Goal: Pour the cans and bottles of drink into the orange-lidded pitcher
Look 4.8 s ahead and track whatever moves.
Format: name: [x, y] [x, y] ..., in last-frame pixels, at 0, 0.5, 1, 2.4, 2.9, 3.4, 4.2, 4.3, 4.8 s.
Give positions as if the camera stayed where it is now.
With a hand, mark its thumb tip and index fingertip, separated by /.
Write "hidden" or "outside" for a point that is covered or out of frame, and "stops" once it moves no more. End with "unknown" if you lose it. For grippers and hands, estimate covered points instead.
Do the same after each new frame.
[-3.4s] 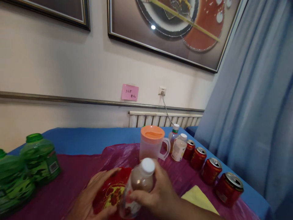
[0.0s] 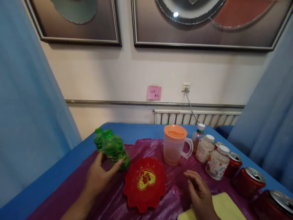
green plastic tea bottle: [115, 151] [145, 159] [145, 160] [148, 165] stops
clear pitcher with orange lid: [174, 144] [174, 144] hidden [165, 141] stops
left hand: [121, 160]/[113, 151] [144, 168]/[142, 154] [142, 170]/[140, 154] [142, 179]/[143, 160] [142, 180]/[143, 160] stops
right hand: [189, 181]/[185, 177] [189, 154]/[193, 146] unknown

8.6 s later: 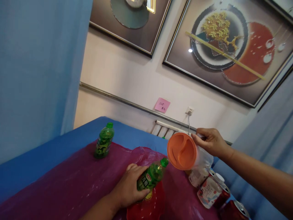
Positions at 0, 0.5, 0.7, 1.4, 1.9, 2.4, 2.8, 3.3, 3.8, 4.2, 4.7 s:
left hand: [147, 193]/[152, 169] [147, 194]/[152, 170] [147, 194]/[152, 170] [147, 194]/[152, 171] [147, 194]/[152, 172] [147, 194]/[151, 173] [146, 194]/[152, 173] [147, 195]/[152, 174] stops

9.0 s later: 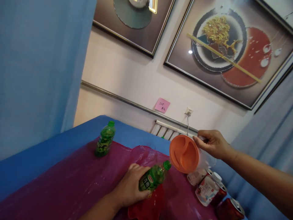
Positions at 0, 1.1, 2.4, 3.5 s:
green plastic tea bottle: [153, 177] [154, 177] [152, 171] [177, 181]
clear pitcher with orange lid: [191, 155] [190, 155] hidden [199, 155]
left hand: [149, 194]/[153, 175] [148, 194]/[153, 176] [148, 181]/[148, 162] [157, 188]/[154, 164]

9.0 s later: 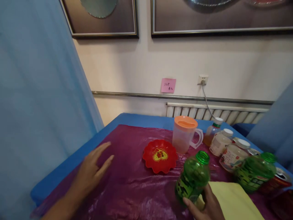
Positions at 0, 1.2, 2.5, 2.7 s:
green plastic tea bottle: [193, 178] [156, 138] [157, 144] [158, 145]
clear pitcher with orange lid: [184, 134] [184, 134] [186, 127] [187, 126]
left hand: [112, 158]/[111, 145] [158, 142]/[153, 134] [157, 148]/[154, 137] [158, 150]/[155, 137]
right hand: [185, 197]/[190, 179] [207, 160]/[211, 151] unknown

